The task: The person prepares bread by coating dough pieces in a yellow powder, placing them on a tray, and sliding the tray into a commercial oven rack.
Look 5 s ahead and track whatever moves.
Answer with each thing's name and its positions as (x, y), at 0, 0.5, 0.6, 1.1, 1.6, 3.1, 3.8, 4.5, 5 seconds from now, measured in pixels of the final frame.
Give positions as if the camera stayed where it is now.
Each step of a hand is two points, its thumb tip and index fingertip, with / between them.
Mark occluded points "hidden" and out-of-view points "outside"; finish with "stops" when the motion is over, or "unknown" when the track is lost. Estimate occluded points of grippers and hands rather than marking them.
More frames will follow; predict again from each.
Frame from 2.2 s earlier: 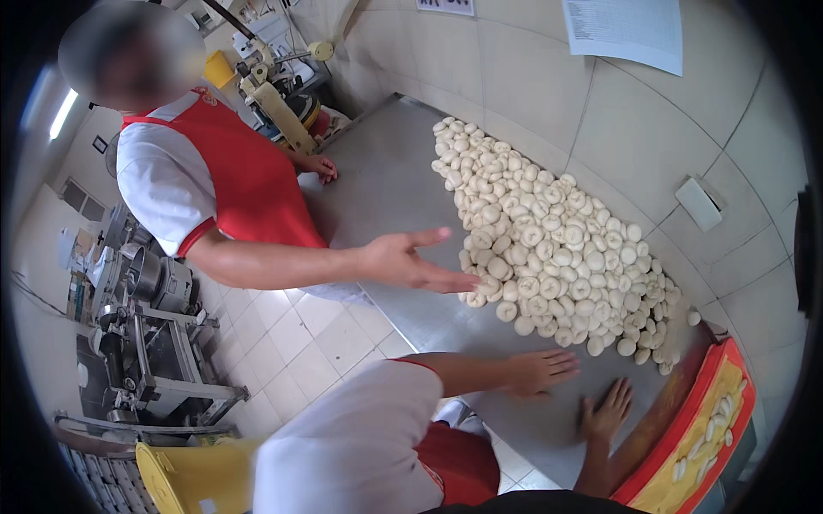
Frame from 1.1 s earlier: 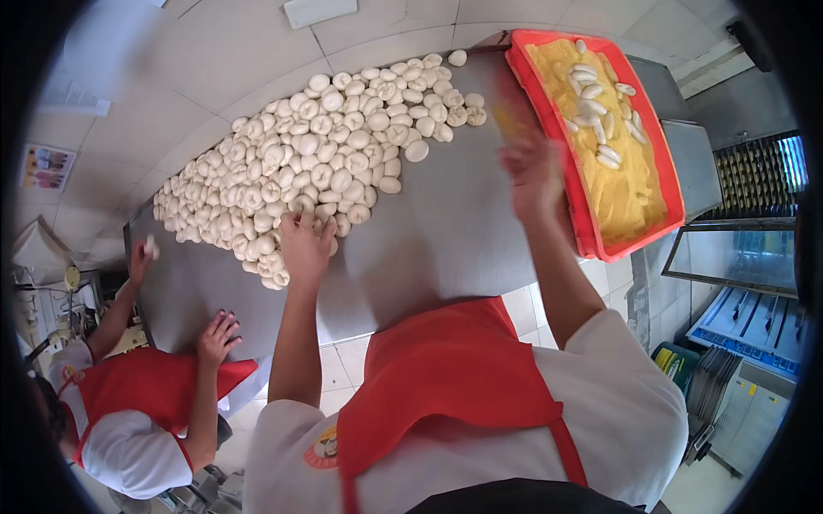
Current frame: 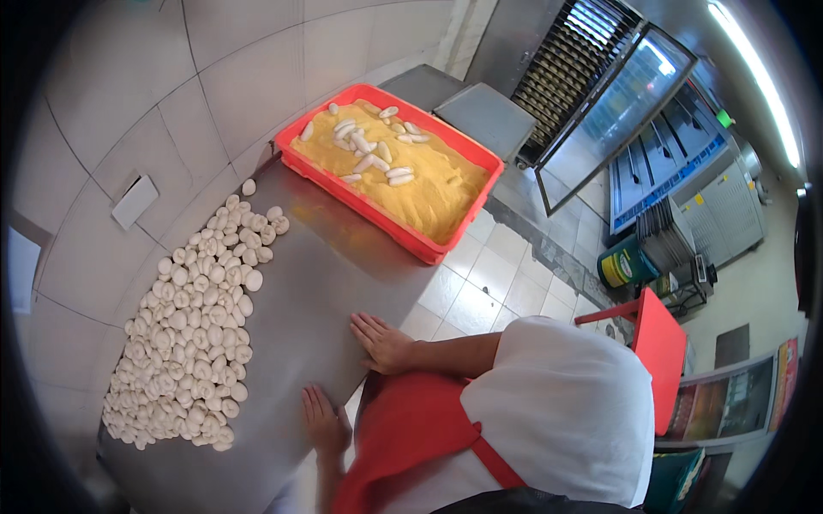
white dough piece: (314, 325) (324, 330) (326, 331) (332, 335) hidden hidden hidden hidden hidden
white dough piece: (275, 385) (322, 377) (332, 375) (337, 349) hidden hidden hidden hidden hidden
white dough piece: hidden hidden hidden hidden hidden hidden (346, 307) (331, 227) hidden
white dough piece: hidden hidden hidden hidden hidden hidden hidden (240, 294) (258, 285)
left hand: (341, 408)/(316, 388) (317, 341)/(283, 328) (342, 370)/(308, 358) (346, 355)/(319, 344) (257, 401)/(235, 400) (318, 406)/(307, 398) (322, 372)/(290, 359) (261, 363)/(237, 355) (254, 366)/(243, 364)
right hand: (363, 358)/(353, 326) (301, 307)/(298, 272) (331, 339)/(319, 309) (338, 320)/(324, 337) (310, 252)/(303, 256) (375, 312)/(364, 294) (344, 318)/(328, 283) (359, 211)/(329, 222) (260, 294)/(261, 277)

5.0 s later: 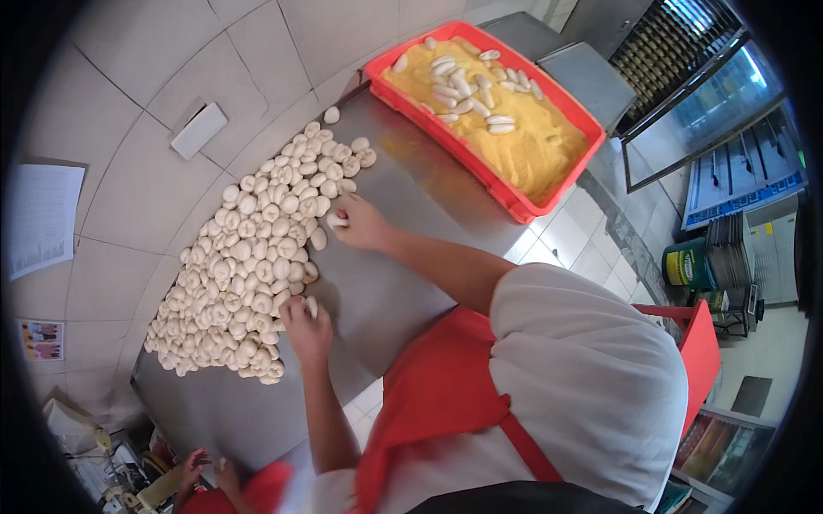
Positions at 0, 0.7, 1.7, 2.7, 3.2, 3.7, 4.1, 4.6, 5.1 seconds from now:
white dough piece: (337, 221) hidden (395, 219) hidden hidden hidden hidden hidden hidden
white dough piece: hidden hidden hidden hidden hidden (381, 328) (406, 238) hidden hidden
white dough piece: hidden hidden hidden (441, 249) (437, 258) (432, 268) (408, 224) hidden hidden
left hand: (319, 304)/(307, 302) (379, 271)/(350, 247) (315, 311)/(304, 306) (377, 359)/(371, 343) (385, 266)/(365, 235) (390, 346)/(376, 326) (339, 296)/(321, 288) (277, 343)/(267, 339) (357, 314)/(348, 309)
right hand: (336, 228)/(338, 211) (365, 249)/(363, 204) (419, 194)/(399, 201) (452, 255)/(434, 238) (356, 223)/(349, 186) (442, 275)/(434, 253) (416, 209)/(397, 216) (311, 284)/(313, 273) (368, 316)/(369, 305)

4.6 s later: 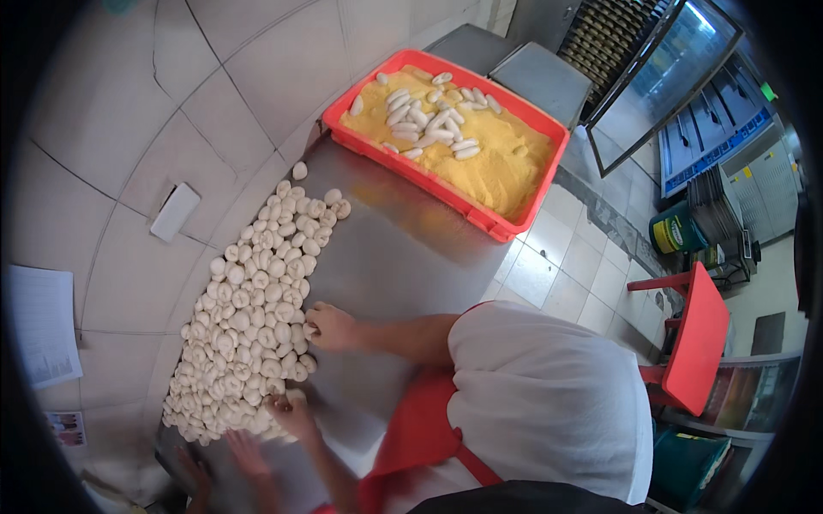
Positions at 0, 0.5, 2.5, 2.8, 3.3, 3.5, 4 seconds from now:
white dough piece: (310, 330) hidden (362, 306) (406, 322) hidden hidden hidden
white dough piece: (280, 402) hidden hidden (382, 383) (462, 193) (510, 156) (510, 156)
left hand: (292, 397)/(281, 394) (363, 357)/(353, 354) (360, 337)/(329, 324) (390, 396)/(367, 378) (480, 250)/(426, 217) (505, 221)/(461, 200) (440, 158)/(413, 179)
right hand: (313, 337)/(313, 326) (374, 357)/(372, 346) (357, 313)/(348, 279) (423, 330)/(404, 310) (510, 179)/(505, 162) (547, 160)/(540, 150) (484, 101)/(480, 110)

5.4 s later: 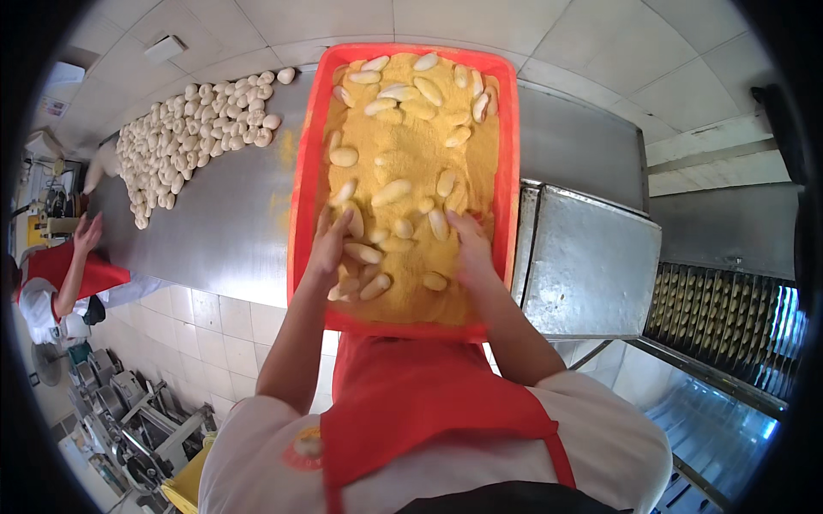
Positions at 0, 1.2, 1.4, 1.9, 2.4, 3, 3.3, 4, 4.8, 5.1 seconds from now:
oblong coated dough piece: hidden hidden hidden (345, 266) (364, 265) (550, 221) (563, 215) stops
oblong coated dough piece: hidden hidden hidden hidden (351, 277) (550, 200) (608, 208) (603, 215) (588, 220) (588, 220)
oblong coated dough piece: hidden hidden hidden hidden (366, 298) (563, 217) (611, 228) stops
oblong coated dough piece: hidden hidden hidden (426, 212) (447, 256) (580, 214) (623, 222) (625, 229) stops
oblong coated dough piece: hidden (458, 266) (454, 241) (440, 223) (467, 248) (600, 210) (639, 231) (644, 234) stops
left hand: (351, 212)/(339, 203) (339, 254)/(331, 241) (364, 260)/(354, 243) (338, 246)/(343, 242) (380, 272)/(374, 259) (561, 206)/(543, 197) (610, 215)/(602, 208) (606, 220)/(604, 202) (432, 246)/(418, 228) (364, 269)/(345, 262)
right hand: (441, 209)/(444, 200) (457, 255)/(457, 241) (438, 252)/(444, 237) (429, 230)/(439, 212) (458, 265)/(461, 242) (592, 219)/(594, 206) (624, 228)/(622, 220) (642, 231)/(647, 224) (624, 239)/(627, 225) (468, 267)/(455, 252)

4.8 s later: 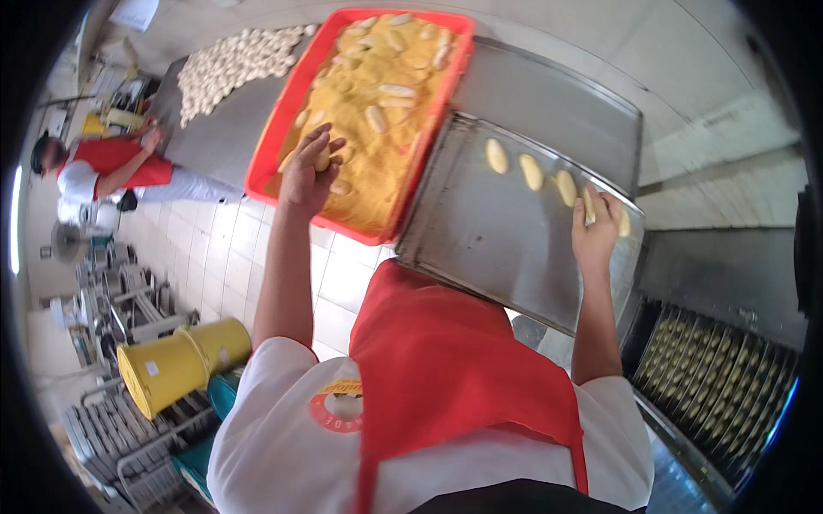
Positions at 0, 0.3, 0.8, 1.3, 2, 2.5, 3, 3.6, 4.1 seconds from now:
oblong coated dough piece: hidden hidden hidden (316, 174) (290, 188) (462, 202) (467, 196) stops
oblong coated dough piece: hidden hidden hidden hidden (290, 169) (467, 181) (538, 208) (533, 205) (512, 212)
oblong coated dough piece: hidden hidden hidden hidden (303, 182) (476, 205) (539, 229) stops
oblong coated dough piece: hidden hidden hidden (327, 183) (340, 165) (513, 212) (580, 225) (574, 242) (574, 242)
oblong coated dough piece: hidden hidden (342, 137) (345, 180) (350, 165) (530, 202) (592, 234) (607, 253) (600, 252)
left hand: (326, 140)/(331, 132) (309, 175)/(301, 170) (331, 153)/(330, 139) (320, 181)/(316, 169) (296, 168)/(306, 159) (477, 190)/(465, 177) (543, 218)/(540, 203) (545, 218)/(544, 197) (462, 204)/(453, 182)
right hand: (575, 202)/(579, 185) (366, 174)/(360, 159) (354, 148)/(356, 132) (349, 192)/(356, 180) (345, 183)/(354, 169) (520, 212)/(533, 189) (571, 234)/(583, 220) (596, 259)/(612, 246) (590, 266)/(594, 253)

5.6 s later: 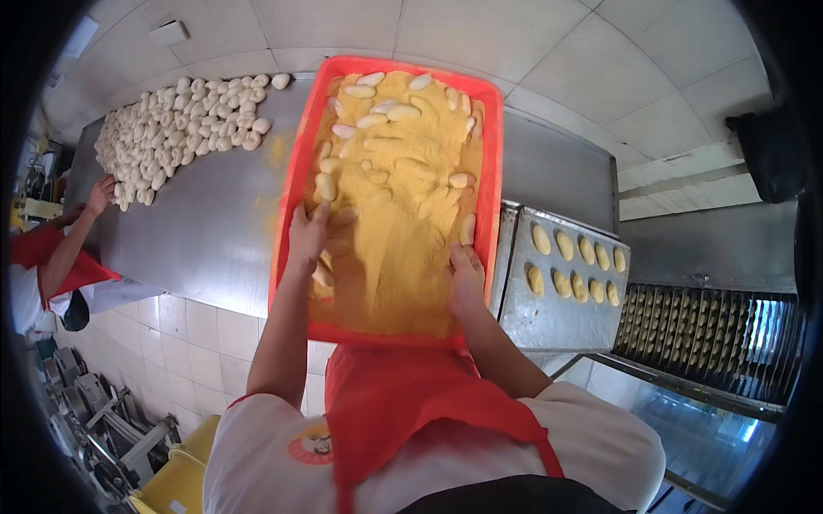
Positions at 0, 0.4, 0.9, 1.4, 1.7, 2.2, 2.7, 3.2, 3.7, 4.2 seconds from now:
handful of coated dough pieces: hidden hidden hidden (316, 270) (338, 249) (321, 213) (326, 260) (466, 332) (532, 322) (565, 318)
handful of coated dough pieces: hidden hidden hidden (439, 275) (428, 269) (424, 224) (399, 275) (572, 317) (584, 321) (593, 321)
left hand: (326, 200)/(312, 198) (375, 119)/(369, 130) (372, 215)/(353, 204) (322, 252)/(322, 239) (342, 229)/(332, 215) (307, 200)/(316, 186) (332, 261)/(323, 261) (480, 319)/(478, 302) (544, 320)/(533, 312) (571, 315)/(567, 295)
right hand: (455, 238)/(454, 233) (424, 124)/(423, 134) (418, 200)/(421, 200) (437, 285)/(439, 265) (412, 287)/(415, 266) (422, 231)/(433, 224) (399, 289)/(411, 268) (575, 314)/(568, 300) (587, 320)/(578, 305) (592, 329)/(598, 313)

